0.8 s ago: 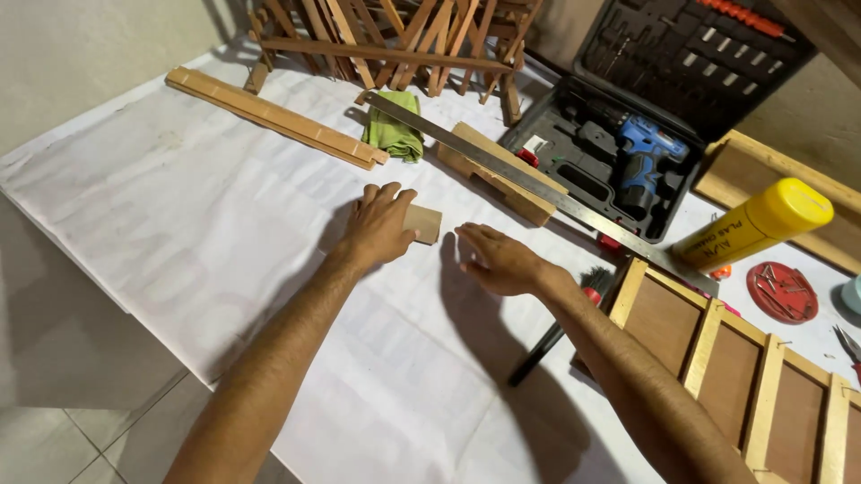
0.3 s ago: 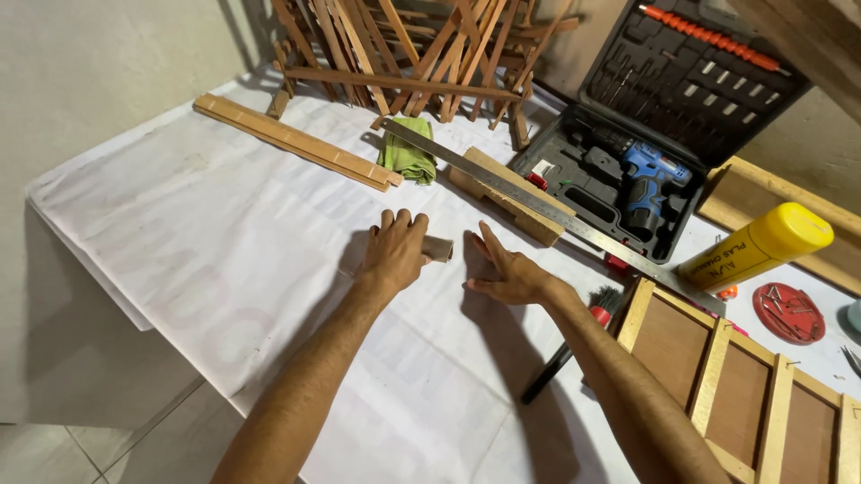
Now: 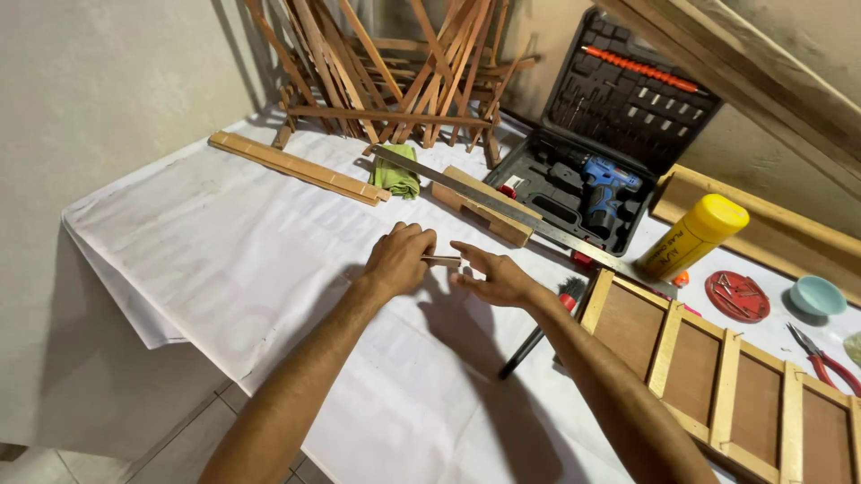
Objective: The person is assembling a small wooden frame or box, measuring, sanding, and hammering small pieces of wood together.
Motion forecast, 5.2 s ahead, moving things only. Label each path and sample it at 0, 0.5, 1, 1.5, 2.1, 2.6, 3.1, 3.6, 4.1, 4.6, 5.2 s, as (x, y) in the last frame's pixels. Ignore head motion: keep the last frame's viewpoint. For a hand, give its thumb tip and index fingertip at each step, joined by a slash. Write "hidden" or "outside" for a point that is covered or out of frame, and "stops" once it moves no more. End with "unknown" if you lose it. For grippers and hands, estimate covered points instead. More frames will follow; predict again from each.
small folded piece of sandpaper: (436, 259) (636, 311) (777, 416) (739, 399) (673, 357) (666, 327) (654, 369) (662, 336) (668, 319) (657, 373) (669, 335)
left hand: (419, 263)/(424, 252) (645, 306)/(626, 293) (813, 394)/(775, 403) (706, 406)/(713, 390) (630, 361)/(653, 356) (644, 331)/(662, 333) (622, 387)/(642, 378) (632, 346)/(650, 339) (642, 333)/(653, 323) (619, 386)/(643, 375) (643, 342)/(658, 333)
right hand: (454, 285)/(454, 242) (673, 317)/(641, 324) (843, 410)/(763, 403) (774, 419)/(752, 392) (680, 399)/(662, 356) (680, 354)/(664, 329) (658, 415)/(656, 373) (675, 367)/(666, 337) (677, 343)/(669, 320) (673, 422)/(667, 377) (672, 358)/(666, 339)

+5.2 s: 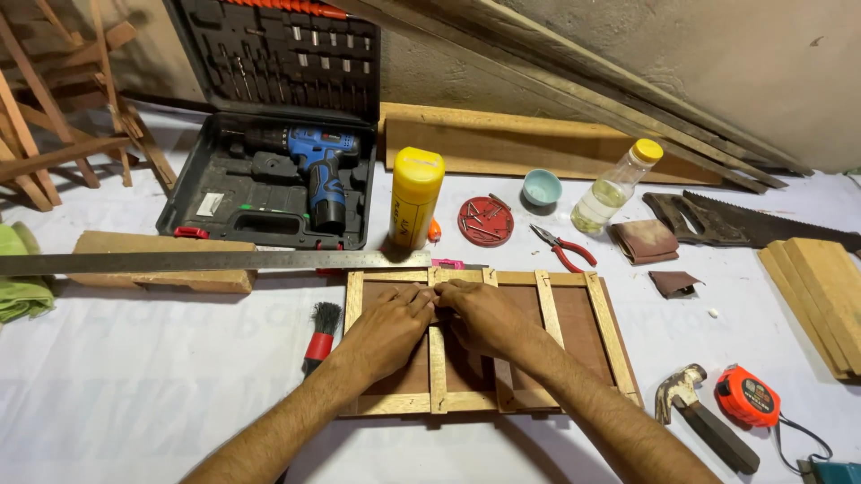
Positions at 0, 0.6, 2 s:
small folded piece of sandpaper: (437, 298) (441, 340) (438, 315)
left hand: (417, 321)/(428, 302) (416, 369)/(427, 352) (418, 347)/(438, 321)
right hand: (448, 321)/(437, 303) (454, 372)/(439, 348) (462, 345)/(442, 318)

